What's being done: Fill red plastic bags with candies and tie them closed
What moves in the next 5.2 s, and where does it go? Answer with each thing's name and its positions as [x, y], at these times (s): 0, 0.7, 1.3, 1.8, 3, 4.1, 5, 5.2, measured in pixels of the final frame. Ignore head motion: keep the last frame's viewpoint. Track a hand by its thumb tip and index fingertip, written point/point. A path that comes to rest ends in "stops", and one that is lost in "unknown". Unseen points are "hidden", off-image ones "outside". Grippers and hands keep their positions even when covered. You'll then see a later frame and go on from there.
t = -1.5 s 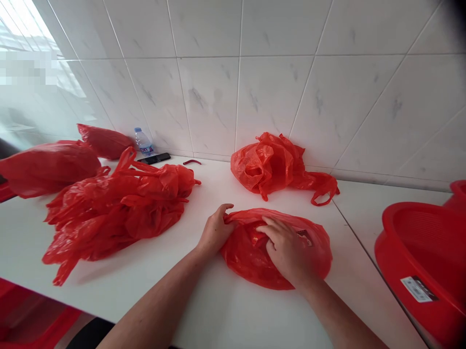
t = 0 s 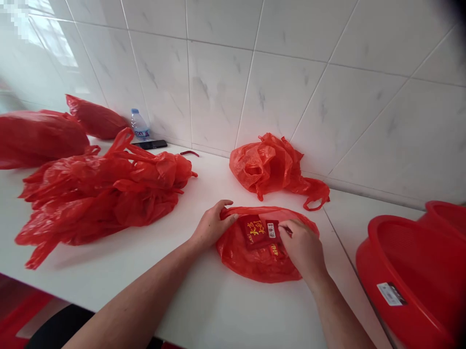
red packet with gold characters: [259, 232] [259, 233] [259, 233] [259, 233] [258, 231] [256, 231] [249, 228] [249, 227]
small red wrapped candy: hidden [288, 248] [276, 237] [270, 230] [270, 230] [270, 230] hidden hidden
dark red candy with white label: [295, 241] [295, 241] [295, 241] [289, 233] hidden [283, 237] hidden hidden
left hand: [235, 214]/[234, 204] [235, 215]/[233, 205] [235, 216]/[234, 205] [235, 216]/[234, 206] [234, 216]/[234, 204] [229, 216]/[232, 202] [244, 244]/[254, 217] [242, 239]/[250, 211]
right hand: [283, 228]/[278, 231] [286, 252]/[283, 243] [292, 236]/[282, 232] [287, 236]/[286, 229] [263, 237]/[265, 227] [289, 221]/[289, 215] [261, 234]/[254, 237] [266, 230]/[258, 230]

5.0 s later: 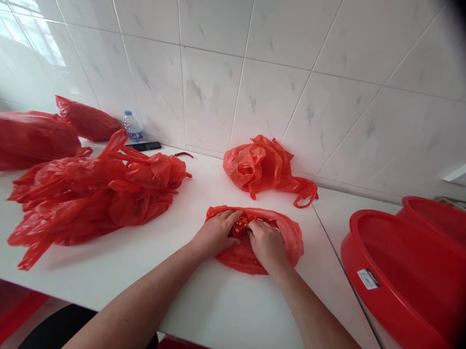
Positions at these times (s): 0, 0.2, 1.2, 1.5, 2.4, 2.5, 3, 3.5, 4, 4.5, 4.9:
red packet with gold characters: [242, 225] [241, 224] [247, 224] [252, 225] [249, 223] [248, 223] [246, 231] [245, 227] [247, 223] [243, 232] [242, 232]
left hand: [237, 240]/[246, 214] [235, 235]/[242, 208] [244, 223]/[247, 221] [245, 228]/[247, 222] [238, 216]/[239, 207] [240, 218]/[242, 212] [244, 223]/[241, 226] [243, 224]/[241, 222] [233, 215]/[234, 209] [226, 213]/[224, 199] [217, 222]/[212, 200]
right hand: [253, 230]/[246, 233] [257, 225]/[250, 226] [262, 221]/[258, 222] [268, 217]/[268, 220] [258, 225]/[250, 221] [259, 222]/[252, 221] [257, 222]/[253, 226] [261, 219]/[253, 220] [256, 227]/[251, 223] [259, 225]/[258, 223] [278, 228]/[290, 224]

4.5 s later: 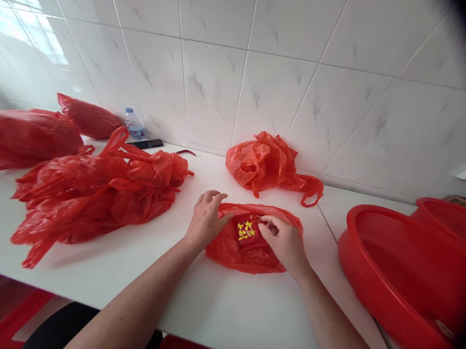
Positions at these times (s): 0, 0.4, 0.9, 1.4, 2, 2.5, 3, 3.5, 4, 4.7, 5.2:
red plastic bag: [253, 239] [252, 240] [262, 214] [264, 210] [259, 250] [259, 254] [254, 254] [254, 262] [256, 261] [258, 260] [254, 259]
red packet with gold characters: [248, 232] [246, 231] [249, 214] [245, 218] [255, 247] [256, 251] hidden hidden hidden hidden hidden
dark red candy with white label: hidden [274, 229] [270, 208] [270, 214] hidden hidden hidden hidden hidden hidden hidden
left hand: [230, 212]/[228, 198] [221, 221]/[215, 198] [215, 196]/[212, 180] [219, 195]/[216, 183] [227, 205]/[222, 206] [236, 232]/[249, 216] [243, 220]/[243, 225] [251, 243]/[253, 227] [256, 242]/[256, 244] [246, 231]/[253, 236] [245, 227]/[246, 232]
right hand: [264, 225]/[263, 222] [283, 228]/[295, 223] [321, 210]/[321, 206] [334, 209]/[341, 204] [313, 209]/[291, 204] [265, 219]/[263, 225] [261, 224]/[260, 207] [266, 216]/[261, 223] [267, 215]/[262, 230] [268, 217]/[254, 223] [261, 233]/[261, 227]

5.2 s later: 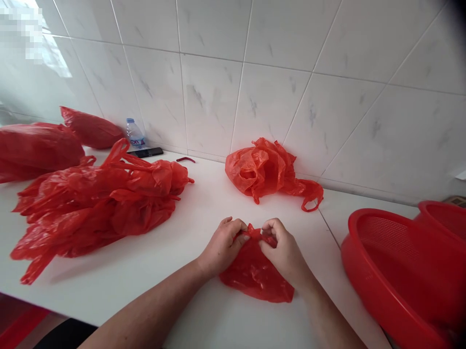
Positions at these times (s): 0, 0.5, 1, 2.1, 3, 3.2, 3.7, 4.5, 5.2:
red plastic bag: [256, 269] [258, 268] [260, 239] [167, 174] stops
red plastic bag: [307, 191] [307, 191] [307, 191] [307, 191] [299, 200] [277, 227] [265, 221] [255, 220] [249, 234]
left hand: [246, 235]/[247, 240] [244, 239]/[248, 242] [237, 223]/[236, 226] [136, 190]/[131, 179] [239, 238]/[246, 209] [246, 245]/[252, 223] [244, 228]/[244, 234] [207, 193]/[203, 191] [221, 240]/[234, 224]
right hand: [262, 241]/[262, 235] [271, 231]/[268, 227] [294, 222]/[292, 220] [269, 227]/[265, 229] [273, 221]/[269, 222] [240, 235]/[237, 238] unknown

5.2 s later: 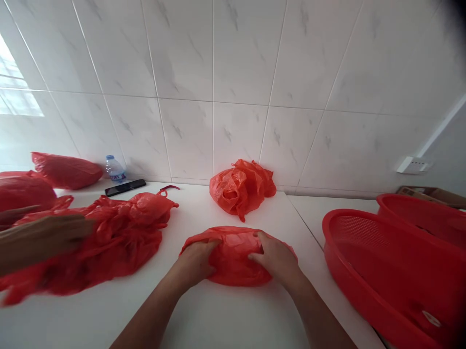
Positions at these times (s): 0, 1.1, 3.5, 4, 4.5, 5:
red plastic bag: [237, 255] [244, 268] [233, 278] stops
handful of red and gold candies: hidden hidden hidden [258, 242] [248, 262] [248, 262]
left hand: [211, 267]/[223, 247] [222, 244]/[215, 226] [216, 242]/[215, 246] stops
right hand: [254, 255]/[255, 246] [264, 241]/[265, 250] unknown

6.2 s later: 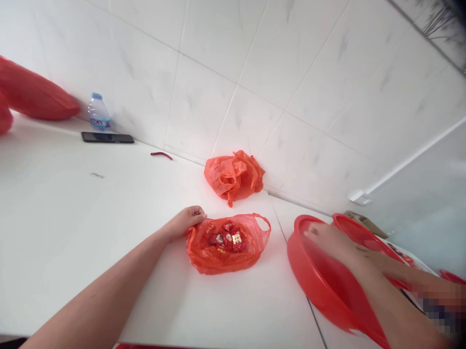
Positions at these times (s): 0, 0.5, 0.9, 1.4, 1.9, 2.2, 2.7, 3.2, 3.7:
red plastic bag: [225, 243] [225, 244] [225, 244] [225, 243] [227, 242] [230, 235] [242, 240] stops
left hand: [209, 216]/[203, 221] [210, 216]/[204, 221] [210, 217]/[203, 221] [206, 210]/[201, 214] [191, 224]/[195, 212] [192, 194]/[192, 193] [198, 224]/[205, 211] [205, 205]/[204, 192] [204, 207]/[207, 201]
right hand: [308, 232]/[318, 238] [365, 255]/[351, 246] [357, 246]/[351, 245] [246, 231]/[249, 222] [258, 225]/[254, 225] [270, 215]/[266, 214] [285, 217]/[282, 219] [291, 219]/[291, 217] [281, 205]/[277, 206]

